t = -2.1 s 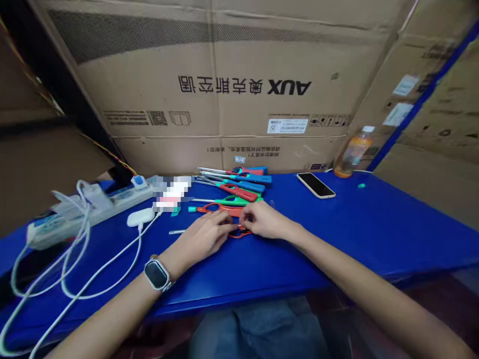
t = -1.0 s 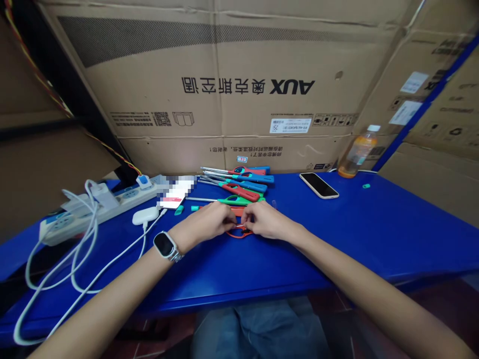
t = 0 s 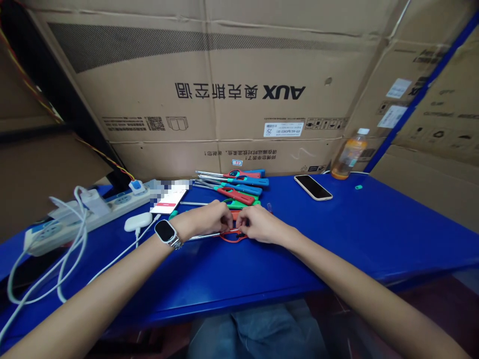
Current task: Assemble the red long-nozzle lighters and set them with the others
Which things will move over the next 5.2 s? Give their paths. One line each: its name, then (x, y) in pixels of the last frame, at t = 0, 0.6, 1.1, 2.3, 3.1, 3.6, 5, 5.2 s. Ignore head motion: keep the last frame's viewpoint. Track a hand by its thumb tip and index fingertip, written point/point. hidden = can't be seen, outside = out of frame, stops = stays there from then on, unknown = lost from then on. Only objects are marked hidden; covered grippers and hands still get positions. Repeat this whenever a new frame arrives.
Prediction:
red lighter casing half: (234, 214) (234, 214) (234, 214) (230, 204) (230, 216) stops
small green trigger piece: hidden hidden hidden hidden hidden (258, 212) (234, 209) (235, 215)
left hand: (223, 230)/(229, 235) (225, 232)/(227, 235) (218, 237)/(217, 237) (214, 236)/(216, 234) (214, 217)/(212, 221) (233, 209)/(231, 212) (235, 209)/(234, 211) (231, 213)/(233, 212)
right hand: (245, 229)/(239, 233) (244, 230)/(239, 232) (245, 230)/(239, 232) (245, 209)/(247, 208) (246, 201)/(246, 201) (265, 211)/(260, 210) (240, 212)/(232, 209) (240, 217)/(228, 215)

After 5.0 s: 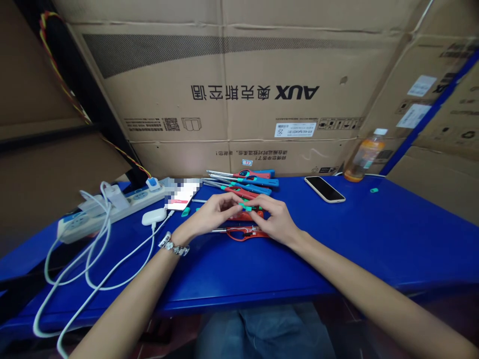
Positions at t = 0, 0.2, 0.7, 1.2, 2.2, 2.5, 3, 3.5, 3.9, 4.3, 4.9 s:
small green trigger piece: (245, 207) (246, 213) (235, 228) (236, 232) (241, 231) (243, 230) (246, 231) (248, 231) (246, 230) (247, 230) (244, 229)
left hand: (247, 207)/(245, 210) (243, 211)/(244, 211) (230, 223)/(233, 225) (231, 228)/(238, 231) (235, 229)/(240, 231) (238, 229)/(239, 231) (236, 235)/(237, 238) (237, 235)/(238, 238) (237, 234)/(238, 239) (236, 234)/(238, 238) (232, 234)/(237, 236)
right hand: (251, 211)/(243, 208) (250, 215)/(239, 213) (253, 224)/(251, 223) (247, 232)/(250, 229) (248, 231)/(249, 229) (241, 233)/(244, 228) (244, 231)/(243, 231) (246, 230)/(245, 232) (245, 231)/(245, 231) (246, 230)/(244, 230) (246, 228)/(239, 226)

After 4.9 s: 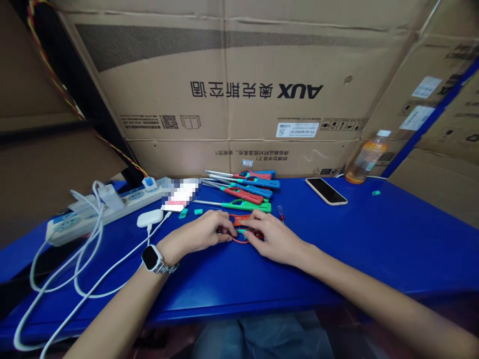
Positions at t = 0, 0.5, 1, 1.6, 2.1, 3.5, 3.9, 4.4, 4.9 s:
red lighter casing half: (240, 219) (239, 221) (251, 215) (250, 232) (249, 235) (247, 232) (249, 235) stops
left hand: (231, 240)/(236, 241) (227, 220)/(227, 213) (238, 219)/(246, 213) (230, 240)/(230, 234) (228, 239)/(227, 238) (236, 240)/(231, 235) (237, 242)/(235, 233) (241, 248)/(238, 234) (244, 246)/(238, 236)
right hand: (246, 233)/(238, 230) (245, 220)/(247, 220) (257, 217)/(254, 219) (252, 240)/(249, 230) (252, 241)/(248, 230) (256, 240)/(250, 229) (254, 244)/(250, 235) (254, 242)/(253, 232) (256, 241)/(254, 232)

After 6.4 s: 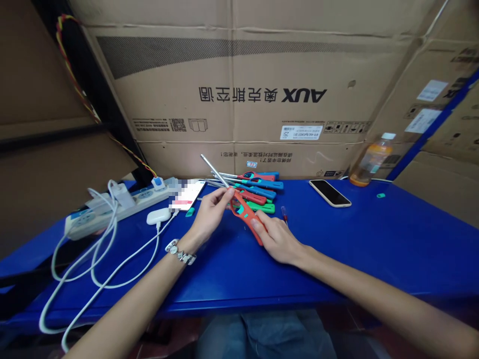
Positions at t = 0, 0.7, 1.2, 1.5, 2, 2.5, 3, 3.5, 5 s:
red long-nozzle lighter: (242, 208) (195, 221) (173, 224) (189, 225) (216, 215) (219, 216) (218, 216) (221, 216) (225, 220)
red lighter casing half: (248, 216) (189, 233) (167, 237) (181, 237) hidden hidden hidden hidden hidden
small green nozzle collar: hidden hidden (201, 212) (227, 207) (267, 183) (276, 186) (270, 193) (272, 193) (277, 197)
left hand: (237, 189)/(239, 196) (220, 192)/(216, 200) (195, 203)/(192, 207) (211, 207)/(208, 213) (234, 210)/(230, 218) (236, 215)/(227, 227) (235, 216)/(227, 225) (239, 216)/(230, 227) (243, 221)/(233, 233)
right hand: (252, 220)/(254, 229) (236, 207)/(241, 214) (201, 216)/(203, 212) (227, 210)/(228, 209) (264, 188)/(265, 190) (275, 183)/(272, 185) (266, 190)/(269, 193) (268, 188)/(270, 193) (275, 185)/(279, 205)

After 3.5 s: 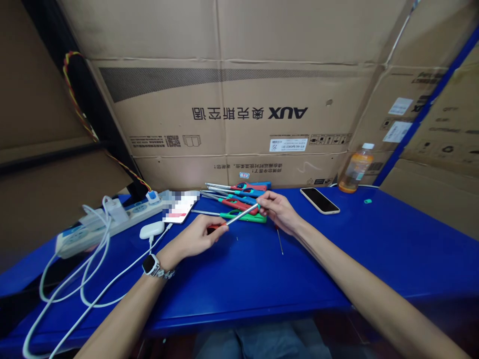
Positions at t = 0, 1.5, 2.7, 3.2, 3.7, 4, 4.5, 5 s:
red long-nozzle lighter: (214, 228) (218, 232) (221, 234) (220, 233) (227, 229) (224, 228) (225, 233) (225, 225)
small green nozzle collar: (260, 204) (265, 208) (266, 211) (259, 212) (242, 222) (239, 220) (228, 231) (230, 223)
left hand: (231, 228)/(223, 239) (235, 233)/(226, 245) (236, 230)/(225, 243) (235, 229)/(233, 236) (235, 233)/(238, 216) (229, 232)/(235, 209) (232, 236)/(240, 213) (239, 224)/(244, 206)
right hand: (257, 200)/(261, 203) (264, 196)/(270, 215) (267, 195)/(273, 215) (257, 198)/(267, 216) (239, 207)/(248, 223) (239, 225)/(241, 217) (229, 230)/(238, 231) (233, 219)/(239, 221)

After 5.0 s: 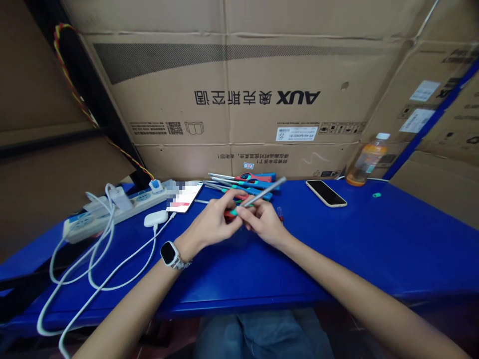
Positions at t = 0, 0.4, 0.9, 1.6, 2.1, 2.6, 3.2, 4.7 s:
red long-nozzle lighter: (228, 214) (234, 207) (237, 222) (242, 236) (240, 238) (235, 238) (230, 239) (232, 231)
red lighter casing half: hidden (235, 220) (249, 225) (250, 235) (247, 236) (244, 236) (239, 237) (241, 227)
small green nozzle collar: (234, 212) (230, 181) (219, 219) hidden hidden (209, 245) (201, 247) hidden
small red-handled screwdriver: (281, 215) (281, 215) (281, 215) (284, 223) (284, 221) (250, 202) (249, 205) (262, 195)
left hand: (242, 214)/(248, 196) (233, 167)/(239, 178) (198, 209)/(190, 227) (255, 234)/(251, 227) (262, 220)/(260, 222) (242, 245)/(237, 232) (234, 245)/(230, 237) (247, 216)/(247, 220)
right hand: (237, 208)/(242, 211) (237, 218)/(234, 230) (256, 232)/(256, 229) (277, 214)/(277, 210) (278, 214)/(279, 207) (245, 195)/(245, 186) (245, 204)/(249, 203) (254, 196)/(261, 195)

